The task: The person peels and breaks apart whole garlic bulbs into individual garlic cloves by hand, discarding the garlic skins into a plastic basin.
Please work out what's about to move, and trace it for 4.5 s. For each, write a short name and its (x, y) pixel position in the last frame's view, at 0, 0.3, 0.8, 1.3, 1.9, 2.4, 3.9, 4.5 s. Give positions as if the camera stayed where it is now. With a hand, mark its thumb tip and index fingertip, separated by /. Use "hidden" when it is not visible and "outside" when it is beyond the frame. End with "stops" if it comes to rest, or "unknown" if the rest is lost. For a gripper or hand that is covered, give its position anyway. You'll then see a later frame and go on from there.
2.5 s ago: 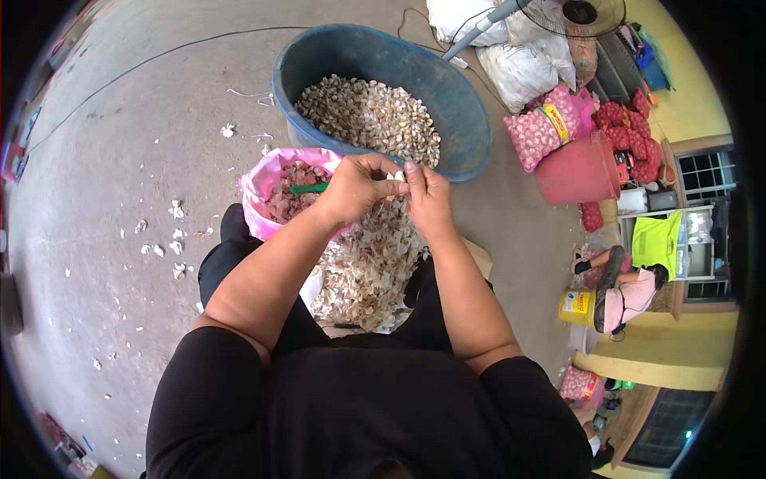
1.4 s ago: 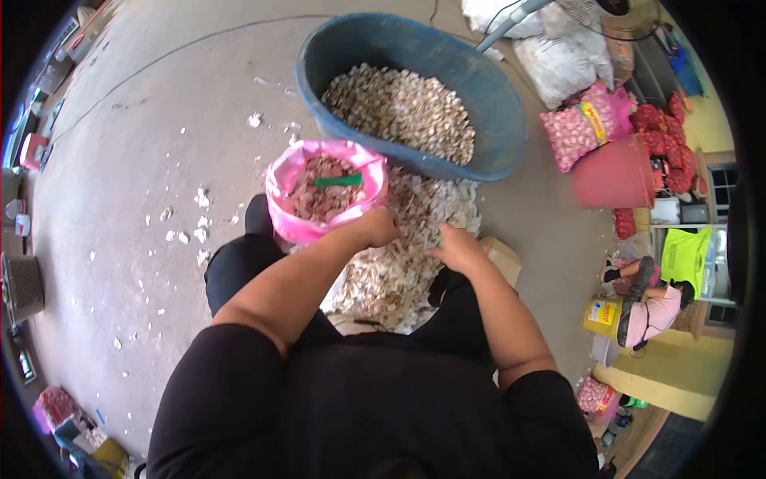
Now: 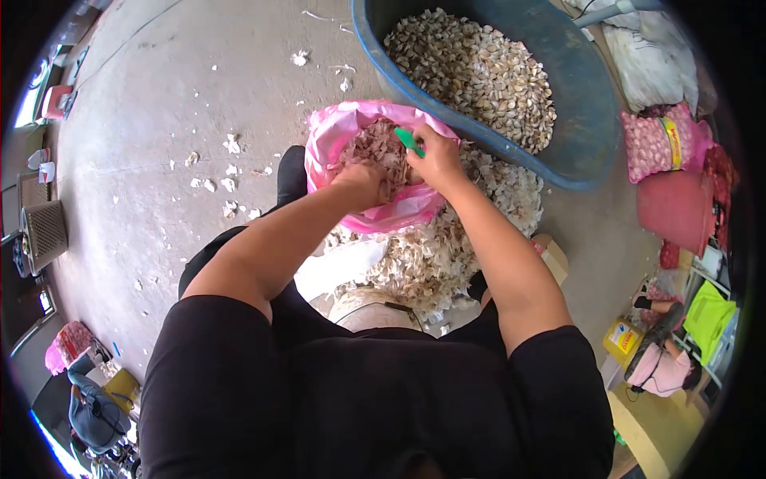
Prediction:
green utility knife: (409, 143) (451, 161) (544, 269) (538, 297) (514, 229) (398, 135) stops
white garlic bulb: hidden (387, 168) (512, 313) (545, 428) (468, 361) (449, 322) (541, 226) (520, 212)
left hand: (377, 195)/(383, 175) (398, 179)/(393, 150) (530, 286)/(542, 293) (561, 465)/(582, 395) (472, 350)/(503, 345) (431, 297)/(452, 299) (538, 226)/(532, 223) (540, 189)/(529, 199)
right hand: (411, 151)/(415, 137) (458, 192)/(455, 175) (556, 411)/(574, 393) outside (540, 394)/(546, 380) (446, 345)/(457, 326) (552, 234)/(543, 240) (528, 196)/(527, 201)

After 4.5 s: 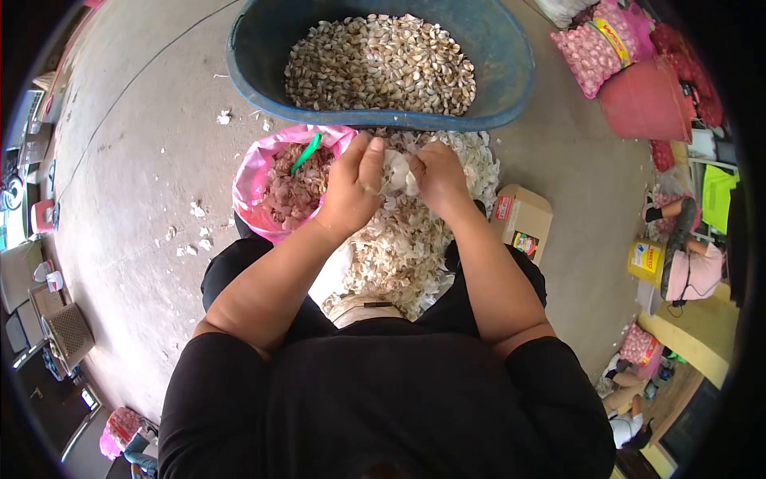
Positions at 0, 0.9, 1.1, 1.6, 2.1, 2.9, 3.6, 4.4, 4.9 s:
white garlic bulb: (396, 172) (418, 169) (423, 182) (425, 173) (397, 179) (425, 191) (415, 176) (403, 178) (405, 177)
left hand: (380, 143)/(387, 156) (412, 160)/(419, 174) (412, 156)/(424, 170) (418, 160)/(419, 175) (390, 139)/(405, 157) (427, 188)/(426, 175) (427, 184)/(417, 186) (411, 168)/(414, 176) (393, 156)/(403, 170)
right hand: (409, 153)/(417, 158) (425, 162)/(429, 173) (437, 154)/(429, 168) (427, 166)/(432, 174) (457, 153)/(432, 150) (431, 205)/(431, 166) (436, 190)/(441, 190) (437, 156)/(439, 161) (414, 171)/(416, 173)

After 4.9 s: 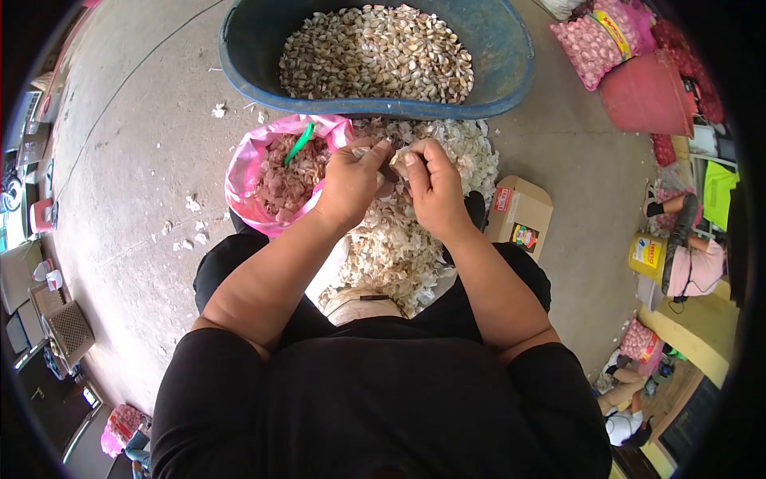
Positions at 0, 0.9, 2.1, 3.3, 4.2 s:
white garlic bulb: (396, 163) (374, 187) (341, 184) (395, 180) (384, 178)
left hand: (383, 142)/(394, 156) (384, 190)/(375, 176) (359, 210)/(351, 185) (405, 192)/(400, 163) (397, 190)/(381, 167)
right hand: (406, 157)/(408, 159) (392, 192)/(391, 188) (350, 188)/(362, 182) (432, 153)/(420, 162) (381, 183)/(387, 154)

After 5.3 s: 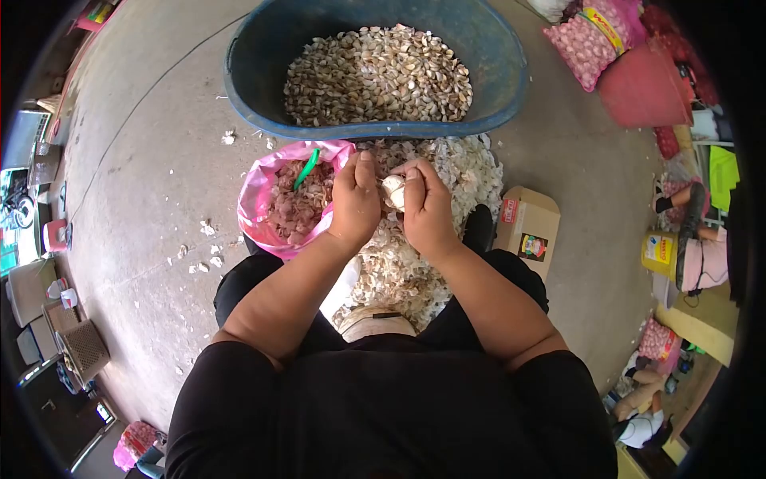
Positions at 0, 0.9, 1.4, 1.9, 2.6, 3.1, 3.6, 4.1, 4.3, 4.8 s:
white garlic bulb: (394, 190) (370, 214) (386, 189) (433, 191) (406, 189) (405, 180) (432, 184) (469, 168) (468, 160) (421, 184)
left hand: (368, 154)/(381, 170) (350, 175)/(367, 182) (381, 180)/(383, 189) (368, 152)/(398, 161) (375, 154)/(398, 156) (399, 170)/(399, 181) (369, 155)/(387, 164) (396, 87)/(385, 80) (458, 139)/(437, 107) (418, 184)/(424, 174)
right hand: (409, 170)/(398, 172) (381, 192)/(374, 183) (380, 193)/(389, 191) (431, 174)/(427, 174) (406, 184)/(406, 191) (401, 195)/(406, 194) (422, 189)/(423, 176) (475, 159)/(467, 150) (478, 161)/(469, 145) (431, 184)/(431, 182)

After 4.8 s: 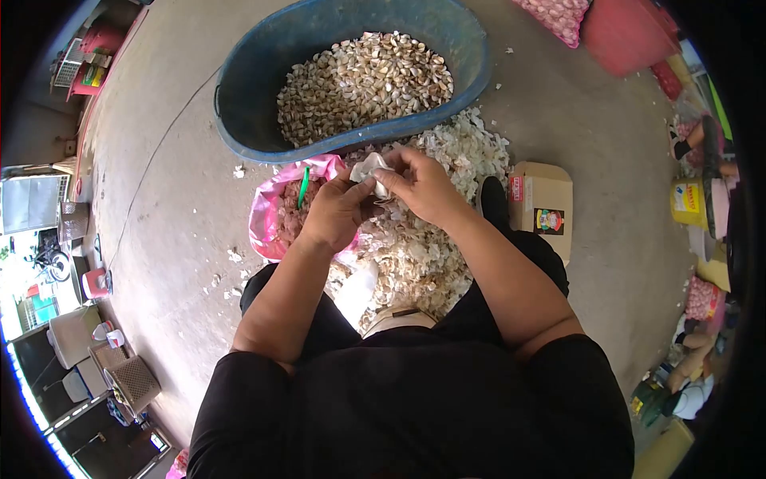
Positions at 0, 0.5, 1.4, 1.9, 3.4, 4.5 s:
white garlic bulb: (373, 177) (358, 171) (356, 182) (354, 179) (346, 168) (350, 165)
left hand: (368, 178)/(377, 168) (348, 166)/(354, 157) (349, 160)/(369, 173) (342, 161)/(355, 170) (336, 165)/(340, 167) (344, 171)/(354, 168)
right hand: (379, 175)/(384, 173) (387, 145)/(391, 143) (351, 178)/(362, 173) (361, 162)/(360, 161) (381, 141)/(380, 152) (347, 173)/(357, 164)

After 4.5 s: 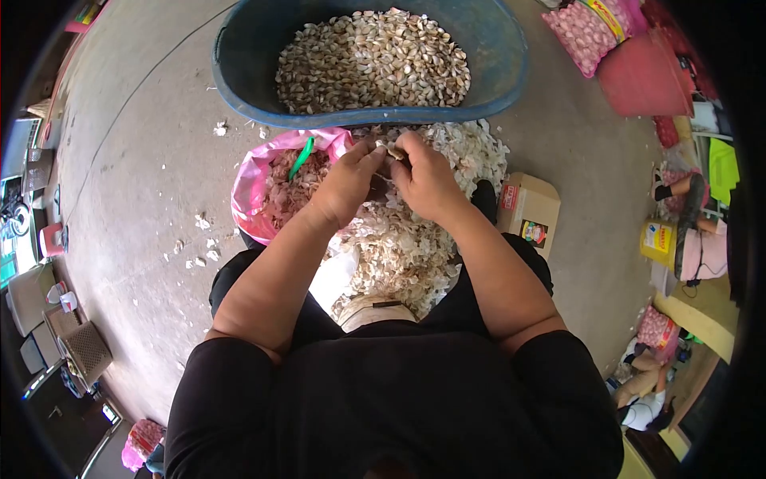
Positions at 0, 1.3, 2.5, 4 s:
white garlic bulb: (390, 152) (387, 156) (396, 182) hidden
left hand: (382, 156)/(388, 155) (373, 147)/(379, 149) (386, 171)/(383, 168) (354, 252)/(354, 225)
right hand: (388, 161)/(399, 153) (385, 166)/(402, 168) (405, 170)/(395, 168) (318, 180)/(323, 180)

